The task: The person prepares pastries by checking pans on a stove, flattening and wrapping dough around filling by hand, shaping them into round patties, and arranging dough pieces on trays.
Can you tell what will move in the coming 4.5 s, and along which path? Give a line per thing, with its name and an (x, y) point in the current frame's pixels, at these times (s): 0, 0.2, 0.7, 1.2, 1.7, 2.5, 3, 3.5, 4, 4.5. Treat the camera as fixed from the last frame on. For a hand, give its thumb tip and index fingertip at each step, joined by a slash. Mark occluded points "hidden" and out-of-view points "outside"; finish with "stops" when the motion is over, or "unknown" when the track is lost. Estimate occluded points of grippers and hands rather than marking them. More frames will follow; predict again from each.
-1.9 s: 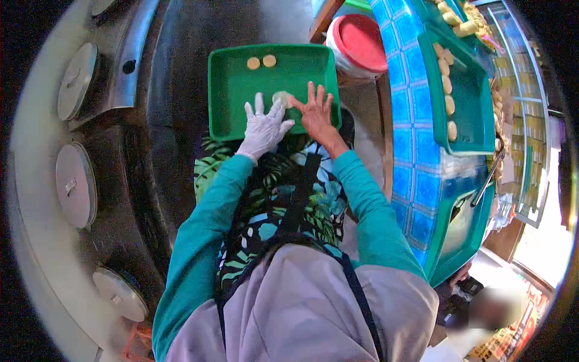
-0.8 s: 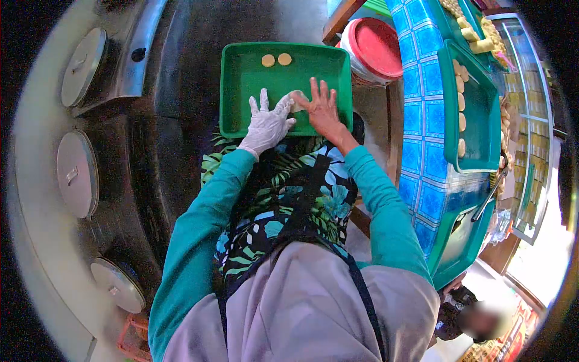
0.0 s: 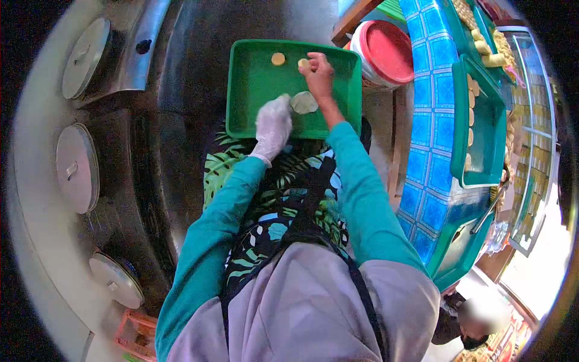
pale dough wrapper: (304, 102) (301, 102) (305, 101) (307, 104) (307, 102) (305, 107) (313, 120) (311, 136) (311, 143) (315, 142)
round yellow filling disc: (304, 64) (309, 98) (308, 100) (308, 103) (306, 101) (305, 106) (314, 118) (313, 135) (312, 143) (315, 140)
left hand: (290, 109)/(288, 97) (286, 104)/(284, 104) (301, 101)/(294, 101) (305, 95)/(304, 99) (296, 104)/(297, 103) (302, 99)/(302, 96) (311, 113)/(315, 108) (317, 131)/(319, 119) (314, 130)/(316, 117) (317, 127)/(322, 123)
right hand: (299, 69)/(307, 55) (310, 101)/(310, 86) (313, 101)/(315, 97) (305, 104)/(308, 99) (308, 99)/(308, 97) (310, 103)/(309, 102) (327, 122)/(324, 112) (321, 128)/(322, 121) (326, 136)/(321, 131) (337, 130)/(320, 127)

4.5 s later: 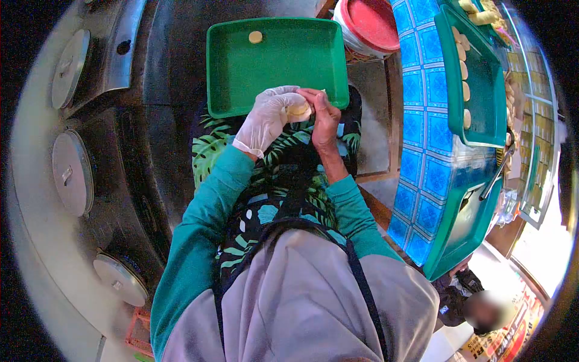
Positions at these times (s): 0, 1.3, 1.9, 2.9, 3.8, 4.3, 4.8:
pale dough wrapper: (298, 110) (292, 113) (301, 114) (300, 109) (296, 111) (294, 105) (283, 102)
left hand: (297, 94)/(303, 91) (291, 97)/(296, 96) (300, 106)/(301, 94) (298, 97)/(304, 92) (298, 105)/(304, 101) (298, 106)/(298, 96) (283, 96)/(284, 89)
right hand: (319, 95)/(301, 94) (306, 109)/(305, 105) (312, 102)/(304, 98) (305, 111)/(303, 96) (305, 113)/(305, 101) (304, 112)/(306, 109) (331, 91)/(327, 92)

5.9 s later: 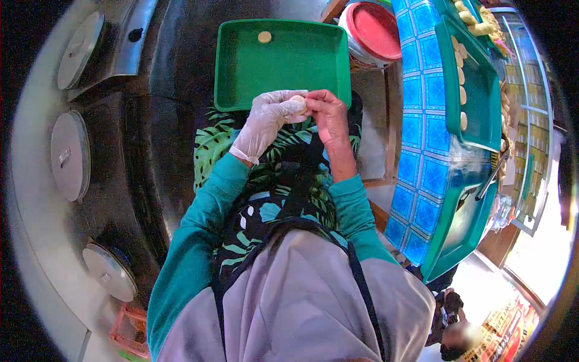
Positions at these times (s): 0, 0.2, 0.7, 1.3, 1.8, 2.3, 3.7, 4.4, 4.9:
pale dough wrapper: (298, 103) (298, 102) (301, 92) (307, 95) (313, 102) (310, 104) (322, 103) (309, 102) (305, 101)
left hand: (300, 101)/(305, 98) (298, 96)/(303, 94) (291, 79)/(302, 72) (292, 85)/(305, 81) (289, 88)/(313, 90) (293, 90)/(307, 87) (323, 104)/(320, 95) (315, 103)/(312, 98) (296, 92)/(299, 89)
right hand: (309, 101)/(308, 96) (312, 98)/(303, 96) (338, 82)/(326, 56) (297, 104)/(322, 76) (305, 108)/(317, 78) (301, 112)/(327, 81) (357, 74)/(341, 63) (351, 80)/(330, 71) (338, 88)/(327, 74)

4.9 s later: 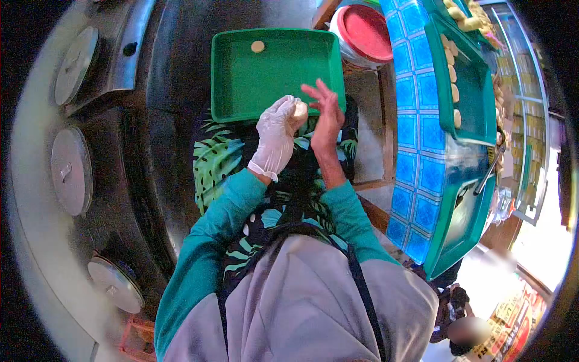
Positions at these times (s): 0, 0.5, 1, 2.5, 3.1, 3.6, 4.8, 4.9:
pale dough wrapper: (299, 109) (298, 111) (371, 145) hidden hidden hidden hidden hidden
round yellow filling disc: (258, 46) (258, 46) (258, 46) (258, 46) (253, 48) (281, 24) hidden hidden
left hand: (290, 100)/(293, 97) (295, 109)/(302, 102) (185, 83)/(210, 63) (170, 79)/(188, 64) (168, 85)/(172, 81) (175, 92)/(183, 84) (180, 87)/(189, 77) (189, 85)/(194, 77)
right hand: (331, 95)/(320, 81) (293, 121)/(309, 94) (381, 149)/(379, 125) (450, 3)/(459, 7) (252, 52)/(258, 45) (283, 22)/(279, 13) (314, 69)/(317, 65) (312, 89)/(315, 84)

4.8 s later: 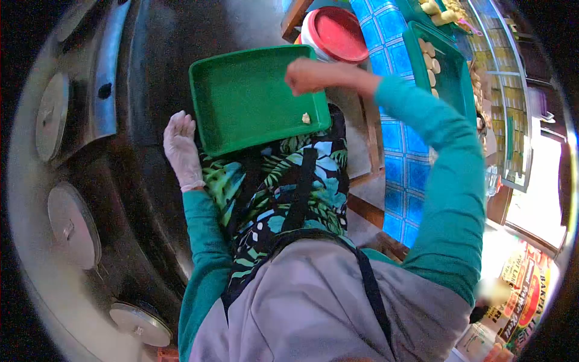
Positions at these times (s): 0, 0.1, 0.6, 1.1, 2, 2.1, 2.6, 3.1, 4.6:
green plastic tray: (260, 99) (260, 99) (255, 95) (259, 99) (257, 91) (262, 74) outside (509, 42) hidden
small dough scrap: (306, 119) (306, 119) (269, 117) (330, 107) (440, 104) (449, 105) stops
teal tray of dough balls and filling discs: (432, 11) (432, 11) (432, 11) (432, 11) (432, 11) (432, 11) outside outside outside
left hand: (169, 127)/(175, 115) (178, 124)/(181, 115) (206, 130)/(193, 114) (206, 133)/(199, 113) (196, 128)/(197, 126) (186, 123)/(189, 115) (235, 7)/outside outside outside
right hand: (299, 90)/(300, 85) (297, 107)/(299, 102) (264, 115)/(262, 112) (234, 79)/(235, 79) (467, 96)/(470, 89) (408, 68)/(408, 62) (464, 102)/(461, 87) (507, 107)/(499, 96) (478, 5)/(466, 3)

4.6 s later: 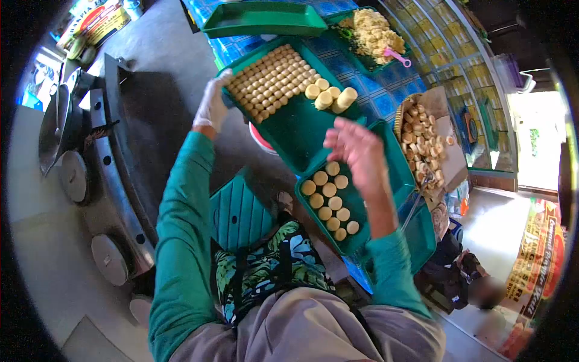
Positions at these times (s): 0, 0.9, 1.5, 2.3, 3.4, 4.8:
teal tray of dough balls and filling discs: (291, 101) (281, 104) (195, 189) (215, 210) (214, 212) (210, 224)
left hand: (230, 72)/(237, 72) (219, 82)/(220, 85) (170, 237)/(173, 234) (192, 243)/(195, 243) (166, 224)/(171, 214) (178, 234)/(182, 222)
right hand: (345, 127)/(336, 123) (360, 98)/(356, 89) (211, 118)/(207, 117) (234, 165)/(226, 162) (184, 186)/(192, 178) (226, 189)/(228, 183)

